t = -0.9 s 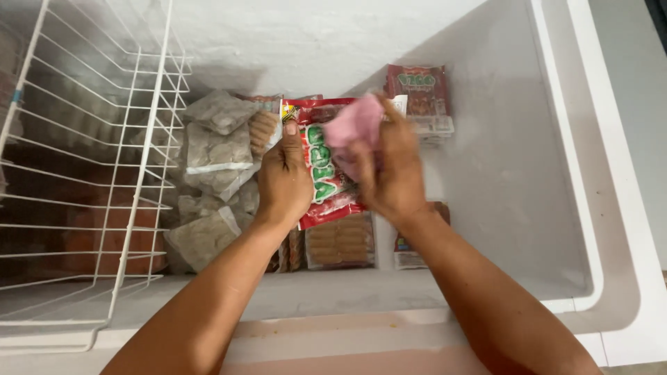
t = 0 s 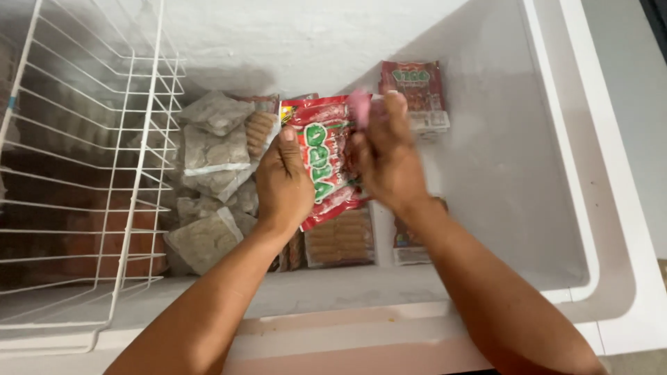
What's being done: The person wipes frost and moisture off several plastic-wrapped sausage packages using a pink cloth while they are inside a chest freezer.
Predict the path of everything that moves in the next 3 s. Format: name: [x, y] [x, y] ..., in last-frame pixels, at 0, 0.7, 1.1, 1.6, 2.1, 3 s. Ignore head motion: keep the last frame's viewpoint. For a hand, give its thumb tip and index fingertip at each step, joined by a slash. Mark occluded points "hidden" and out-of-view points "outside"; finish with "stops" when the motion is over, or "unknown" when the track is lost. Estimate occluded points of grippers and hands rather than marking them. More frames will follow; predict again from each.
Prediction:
red Vigo sausage package: [340, 156] [320, 137] [318, 123] [318, 110] [323, 128] [302, 123]
pink cloth: [362, 112] [341, 161] [322, 153] [335, 141] [339, 136] hidden
left hand: [291, 132]/[310, 146] [280, 120]/[296, 147] [265, 116]/[287, 147] [270, 127]/[278, 116] [263, 114]/[283, 150] [235, 119]/[271, 143]
right hand: [372, 133]/[377, 108] [328, 201]/[307, 191] [338, 163]/[333, 143] [326, 158]/[330, 121] [363, 137]/[379, 96] [399, 114]/[403, 113]

